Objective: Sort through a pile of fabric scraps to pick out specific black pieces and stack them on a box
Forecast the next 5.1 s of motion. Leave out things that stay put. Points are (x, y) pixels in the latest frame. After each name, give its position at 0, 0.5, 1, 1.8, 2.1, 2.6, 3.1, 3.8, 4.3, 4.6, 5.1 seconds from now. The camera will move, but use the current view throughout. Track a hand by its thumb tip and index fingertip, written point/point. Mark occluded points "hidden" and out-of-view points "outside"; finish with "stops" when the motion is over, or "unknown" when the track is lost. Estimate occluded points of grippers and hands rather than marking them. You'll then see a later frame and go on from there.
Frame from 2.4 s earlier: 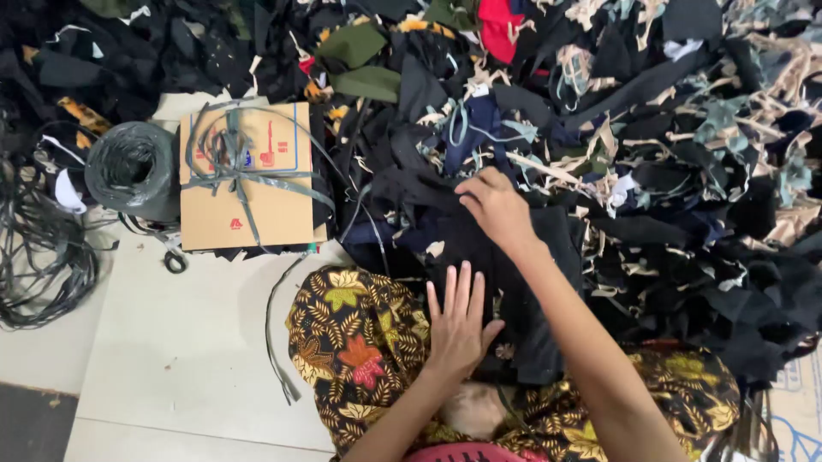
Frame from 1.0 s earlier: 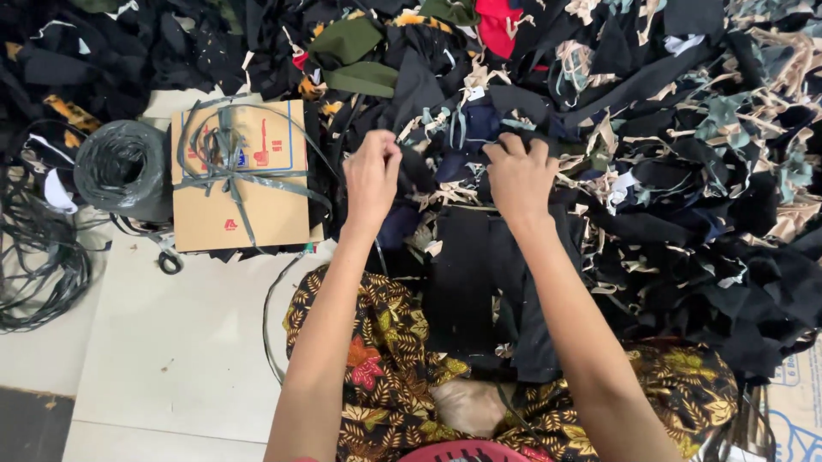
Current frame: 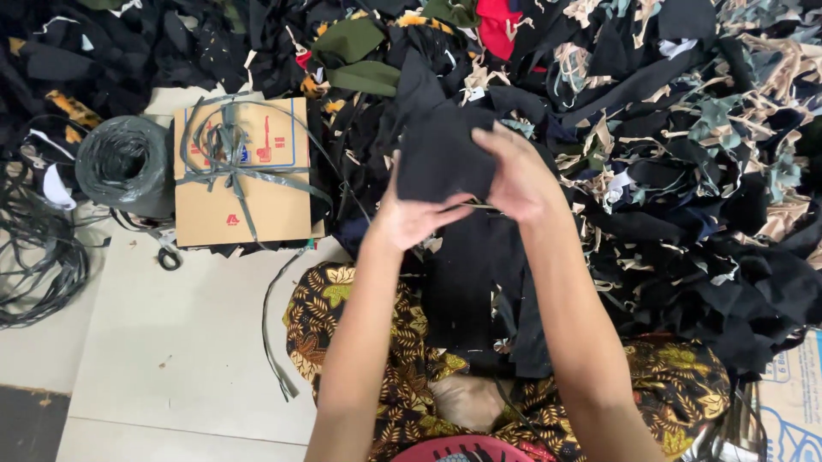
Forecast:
wide black fabric piece: (443, 157) (520, 272) (505, 268) (505, 284) stops
left hand: (395, 147)/(448, 171) (530, 218)/(534, 194) (508, 203)/(515, 181) (511, 280)/(517, 243) (508, 275)/(521, 239) (517, 274)/(522, 238) (432, 187)/(428, 169) (432, 150)/(437, 133) (486, 204)/(491, 187) (403, 162)/(419, 149) (503, 263)/(507, 228)
right hand: (472, 135)/(468, 121) (521, 326)/(518, 292) (515, 353)/(527, 334) (517, 276)/(526, 243) (510, 275)/(523, 243) (521, 258)/(529, 227) (538, 224)/(531, 208) (515, 158)/(509, 168) (493, 232)/(494, 208) (494, 234)/(498, 204) (498, 277)/(508, 245)

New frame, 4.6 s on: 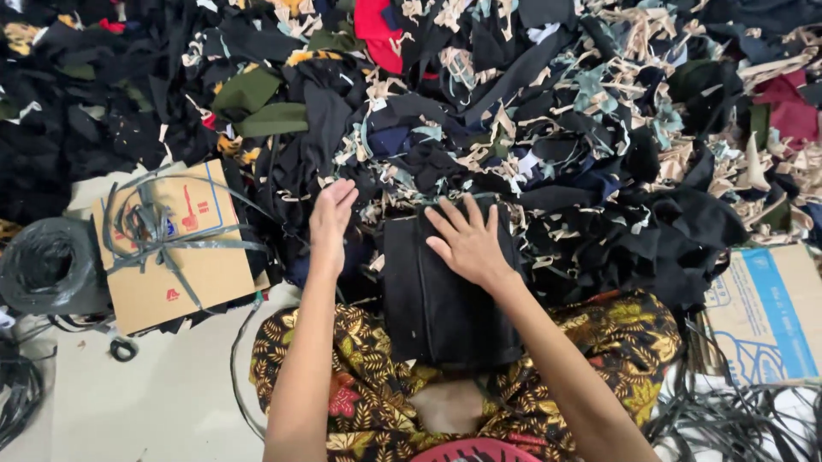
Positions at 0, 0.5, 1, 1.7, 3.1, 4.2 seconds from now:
cardboard square with blue stripe: (764, 316) (764, 316) (764, 316) (786, 308) (525, 262) (468, 290)
left hand: (325, 197)/(341, 180) (446, 267)/(441, 234) (452, 264)/(447, 238) (715, 296)/(720, 280) (475, 294)/(456, 278) (319, 205)/(318, 197)
right hand: (429, 242)/(428, 213) (445, 281)/(447, 248) (458, 286)/(460, 251) (757, 369)/(782, 366) (593, 300)/(603, 268) (451, 325)/(443, 278)

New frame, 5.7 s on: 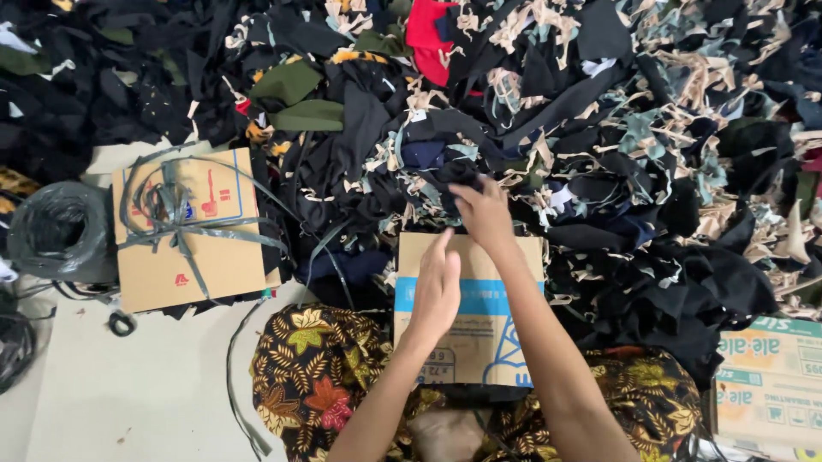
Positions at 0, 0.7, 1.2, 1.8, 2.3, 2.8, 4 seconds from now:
pointed black fabric piece: (460, 177) (464, 242) (418, 227) (418, 232) (487, 263) (468, 253) (469, 230)
left hand: (453, 254)/(450, 229) (430, 197)/(472, 172) (350, 179)/(392, 159) (333, 192)/(358, 171) (365, 242)/(379, 233) (382, 242)/(360, 239) (367, 229)/(370, 220)
right hand: (456, 203)/(450, 187) (523, 276)/(526, 235) (502, 240)/(509, 226) (465, 240)/(468, 231) (610, 265)/(602, 260) (558, 240)/(565, 228) (578, 228)/(572, 230)

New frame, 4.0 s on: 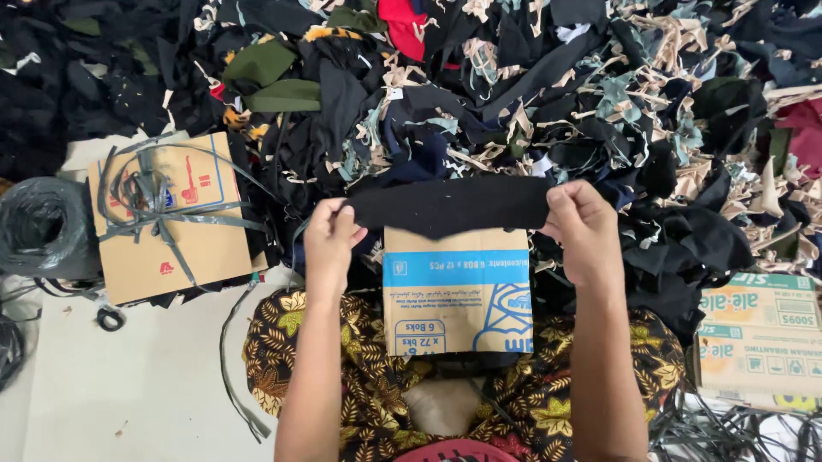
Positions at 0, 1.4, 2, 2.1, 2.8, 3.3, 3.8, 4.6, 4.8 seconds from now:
pointed black fabric piece: (450, 205) (471, 239) (459, 238) (461, 238) (469, 240) (467, 240) (468, 240) (457, 234) (457, 234)
long black fabric strip: hidden hidden hidden hidden (414, 251) (381, 237) (356, 242) (432, 380) (411, 339)
left hand: (348, 212)/(352, 203) (395, 214)/(362, 174) (385, 233)/(406, 198) (381, 229)/(386, 217) (397, 235)/(408, 229) (341, 233)/(351, 204) (320, 251)/(325, 246) (413, 378)/(415, 354) (388, 383)/(399, 352)
right hand: (556, 196)/(550, 199) (407, 217)/(395, 201) (419, 199)/(417, 192) (428, 196)/(425, 192) (451, 199)/(446, 199) (449, 214)/(444, 215) (432, 212)/(426, 209) (474, 376)/(434, 310) (391, 388)/(386, 375)

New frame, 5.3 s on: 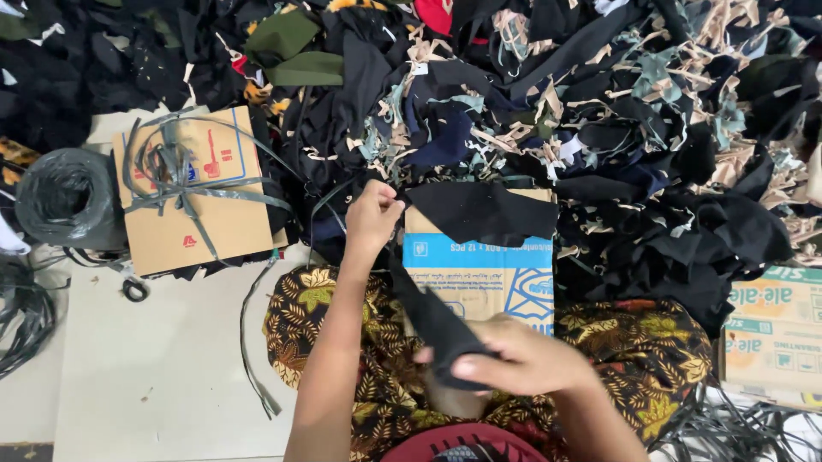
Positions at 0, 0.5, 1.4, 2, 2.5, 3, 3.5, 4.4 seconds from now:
long black fabric strip: (439, 327) (519, 263) (509, 250) (514, 260) (536, 281) (501, 282) (531, 276) (479, 245)
left hand: (398, 204)/(391, 198) (397, 206)/(397, 211) (465, 259)/(460, 218) (427, 205)/(417, 183) (515, 276)/(521, 265) (420, 291)/(419, 276) (481, 274)/(481, 265) (396, 279)/(397, 245)
right hand: (457, 369)/(425, 359) (577, 283)/(590, 291) (552, 202)/(564, 202) (554, 247)/(552, 231) (556, 298)/(555, 242) (548, 263)/(541, 260) (581, 265)/(564, 251) (576, 245)/(580, 231)

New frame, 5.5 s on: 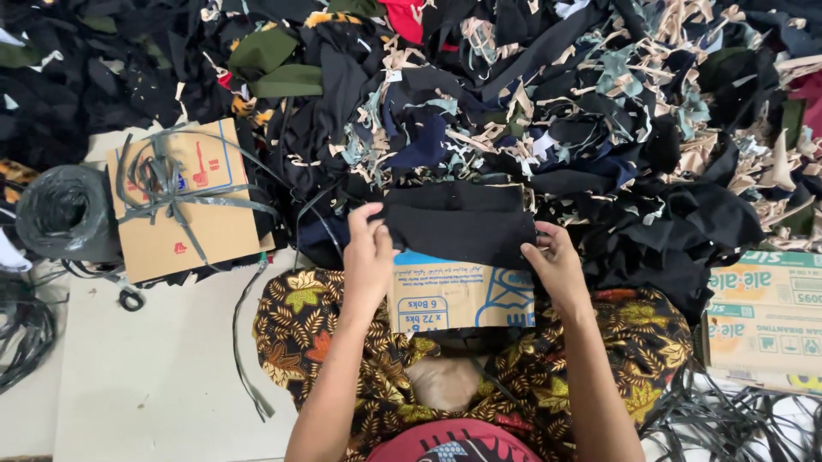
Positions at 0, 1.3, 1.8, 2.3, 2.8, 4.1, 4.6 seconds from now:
long black fabric strip: (460, 236) (466, 241) (468, 240) (457, 238) (441, 241) (451, 243) (459, 243)
left hand: (384, 230)/(378, 206) (349, 245)/(325, 212) (371, 253)/(366, 247) (343, 245)/(371, 234) (377, 257)/(366, 239) (391, 254)/(369, 243) (417, 265)/(408, 227)
right hand: (522, 245)/(536, 224) (412, 238)/(410, 223) (425, 229)/(425, 216) (390, 256)/(390, 239) (500, 235)/(495, 219) (422, 289)/(427, 280) (439, 279)/(447, 268)

